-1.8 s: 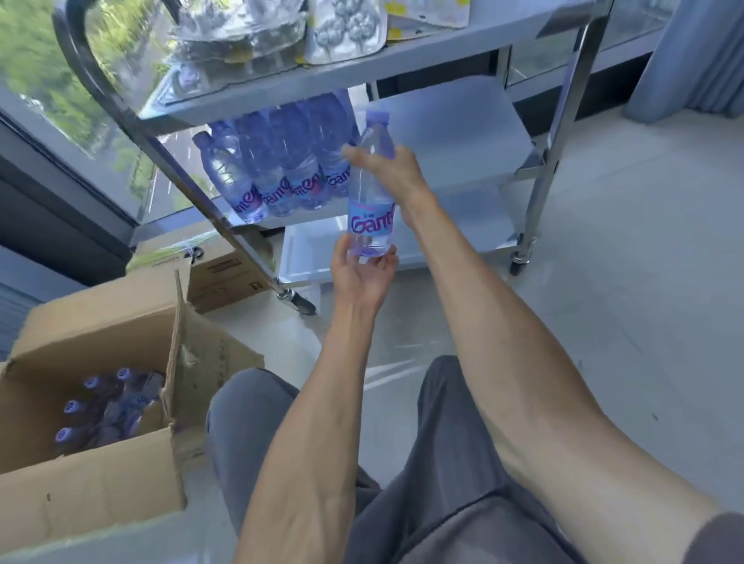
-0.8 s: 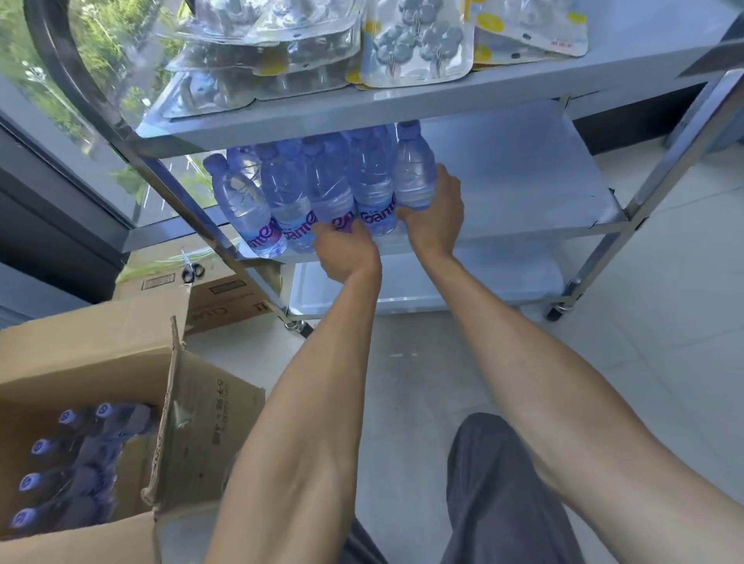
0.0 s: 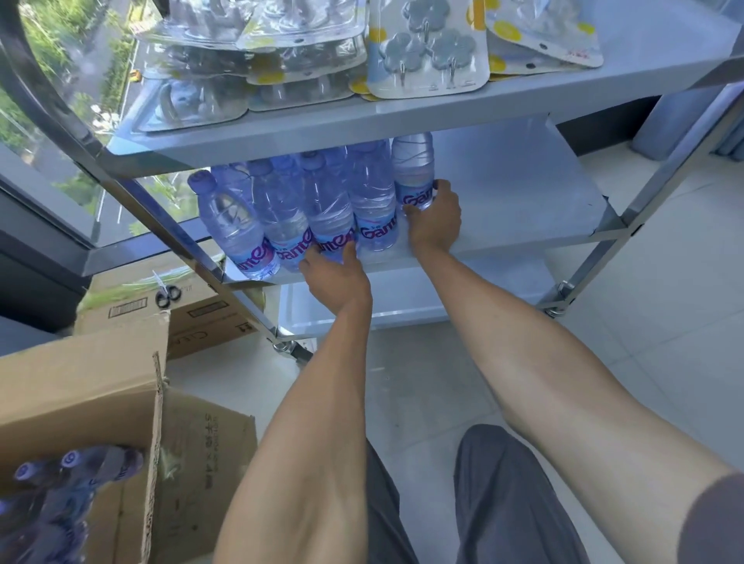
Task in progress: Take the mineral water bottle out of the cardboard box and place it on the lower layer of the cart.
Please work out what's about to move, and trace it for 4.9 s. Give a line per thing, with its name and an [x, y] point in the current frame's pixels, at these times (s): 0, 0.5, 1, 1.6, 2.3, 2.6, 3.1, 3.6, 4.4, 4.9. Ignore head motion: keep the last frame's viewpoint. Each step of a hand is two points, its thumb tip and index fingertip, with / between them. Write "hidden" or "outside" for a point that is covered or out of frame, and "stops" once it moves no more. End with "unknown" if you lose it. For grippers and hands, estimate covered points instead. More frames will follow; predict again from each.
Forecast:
Ganten water bottle: outside outside outside outside outside outside outside outside [67, 464] [76, 303]
left hand: [347, 239]/[319, 244] [356, 245]/[322, 251] [365, 297]/[288, 254] [202, 381]/[120, 361] [51, 410]/[69, 418] [18, 507]/[6, 515] [58, 508]/[34, 524] [24, 562]/outside outside outside
right hand: [408, 204]/[429, 190] [407, 242]/[427, 210] [398, 274]/[433, 233] [304, 366]/[315, 309] [148, 415]/[133, 368] [47, 428]/[37, 413] [122, 498]/[119, 466] [128, 501]/[129, 475] [59, 452]/[81, 424] outside/[46, 334]

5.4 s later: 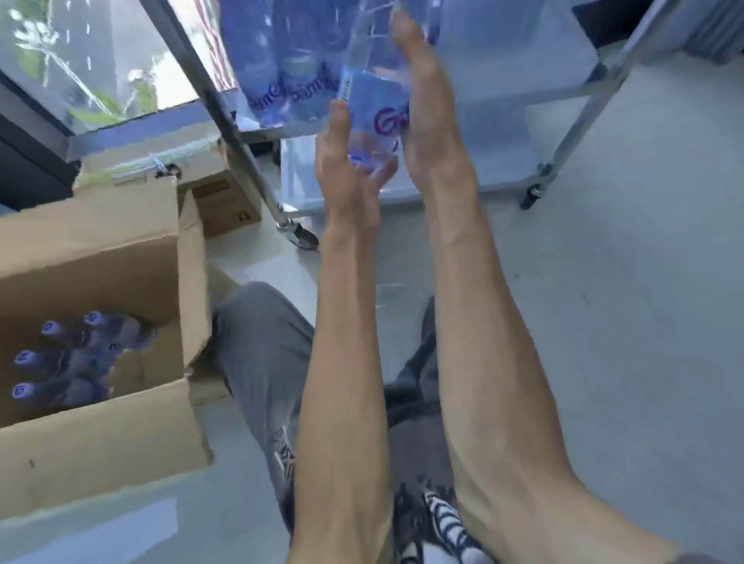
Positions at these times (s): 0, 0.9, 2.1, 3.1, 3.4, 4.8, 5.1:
Ganten water bottle: [378, 87] [400, 99] [410, 24] [437, 16] [429, 22] outside outside
left hand: [345, 111]/[369, 124] [359, 158]/[398, 164] [376, 99]/[402, 104] [364, 17]/[358, 14] [359, 64]/[334, 73] [357, 76]/[338, 86] [357, 75]/[335, 82]
right hand: [388, 29]/[383, 50] [409, 1]/[420, 10] [387, 92]/[433, 24] [413, 65]/[438, 39] [420, 68]/[442, 42] [422, 24]/[435, 6] [425, 20]/[442, 4]

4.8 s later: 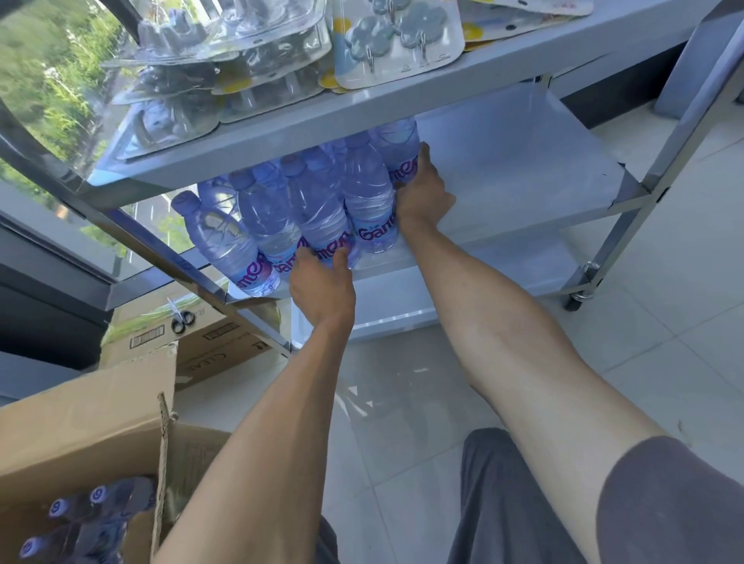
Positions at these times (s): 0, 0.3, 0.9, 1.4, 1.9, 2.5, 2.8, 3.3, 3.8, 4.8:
Ganten water bottle: outside outside outside outside outside outside outside [109, 502] [103, 331] [407, 304]
left hand: [338, 244]/[320, 254] [338, 243]/[317, 250] [337, 247]/[313, 255] [136, 333]/[136, 326] [31, 531]/[23, 529] [70, 562]/outside outside [8, 525]/outside outside [369, 366]/[449, 374]
right hand: [407, 172]/[419, 151] [409, 168]/[427, 147] [411, 223]/[423, 188] [252, 334]/[261, 299] [30, 502]/[27, 483] [133, 499]/[135, 475] [138, 498]/[139, 474] [81, 498]/[98, 474] outside/[42, 349] [391, 316]/[404, 293]

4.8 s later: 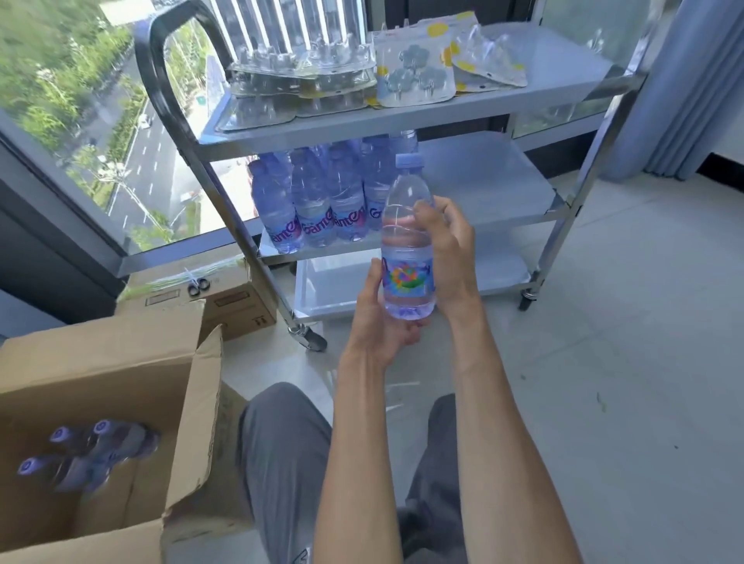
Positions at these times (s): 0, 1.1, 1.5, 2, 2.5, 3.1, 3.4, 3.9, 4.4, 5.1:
Ganten water bottle: [408, 242] [402, 257] [405, 260] [399, 244] [431, 190] [412, 172] [407, 165] stops
left hand: [387, 259]/[434, 269] [396, 297]/[407, 293] [371, 291]/[404, 299] [380, 281]/[396, 284] [381, 191]/[376, 189] [382, 172]/[358, 167] [381, 173]/[359, 171] [381, 174]/[360, 172] [351, 216]/[351, 224] [93, 352]/[75, 365]
right hand: [411, 207]/[414, 211] [385, 239]/[397, 234] [394, 237]/[411, 237] [387, 239]/[408, 221] [406, 203]/[437, 191] [403, 201]/[421, 183] [402, 192]/[416, 186] [403, 186]/[416, 177] [416, 226]/[418, 212] [195, 305]/[182, 289]

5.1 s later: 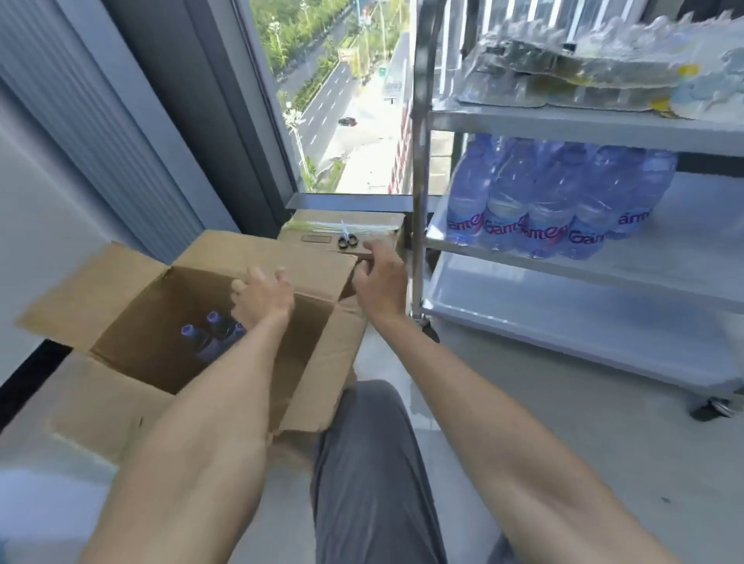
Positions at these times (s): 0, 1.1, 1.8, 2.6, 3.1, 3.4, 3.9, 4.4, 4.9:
Ganten water bottle: [241, 331] [242, 340] [258, 352] [421, 233] [638, 244] [632, 264] [654, 282] [597, 288] [610, 277]
left hand: [276, 270]/[258, 274] [250, 327]/[234, 321] [240, 328]/[232, 320] [415, 160]/[416, 159] [563, 284]/[620, 313] [569, 287]/[596, 301] [590, 298]/[590, 315] [547, 316]/[581, 336] [554, 317]/[564, 317]
right hand: [369, 264]/[364, 244] [289, 330]/[291, 321] [281, 318]/[282, 311] [417, 218]/[434, 214] [700, 220]/[658, 211] [668, 209]/[646, 217] [714, 245]/[710, 225] [618, 220]/[658, 242] [644, 228]/[625, 237]

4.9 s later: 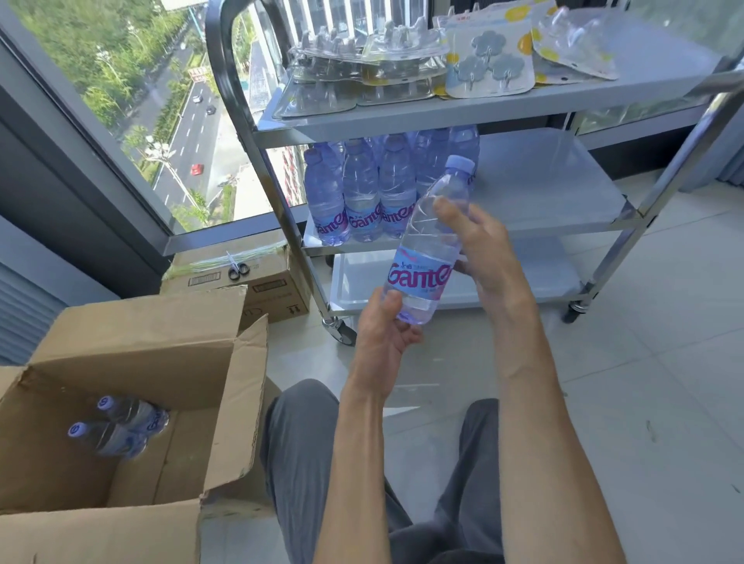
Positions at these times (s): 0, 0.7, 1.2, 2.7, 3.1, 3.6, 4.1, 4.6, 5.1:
Ganten water bottle: [429, 244] [482, 191] [461, 184] [457, 172] [456, 176] [462, 174] [462, 174] hidden hidden
left hand: [402, 291]/[415, 286] [414, 199]/[392, 197] [408, 195]/[384, 193] [408, 201]/[392, 202] [397, 232]/[384, 236] [401, 242]/[362, 230] [167, 257]/[172, 257] [112, 411]/[98, 423] [127, 395]/[102, 395]
right hand: [433, 200]/[433, 207] [467, 180]/[499, 160] [460, 180]/[472, 170] [458, 174]/[486, 153] [458, 177]/[477, 162] [449, 236]/[468, 204] [282, 270]/[272, 254] [132, 358]/[127, 348] [185, 405]/[186, 393]

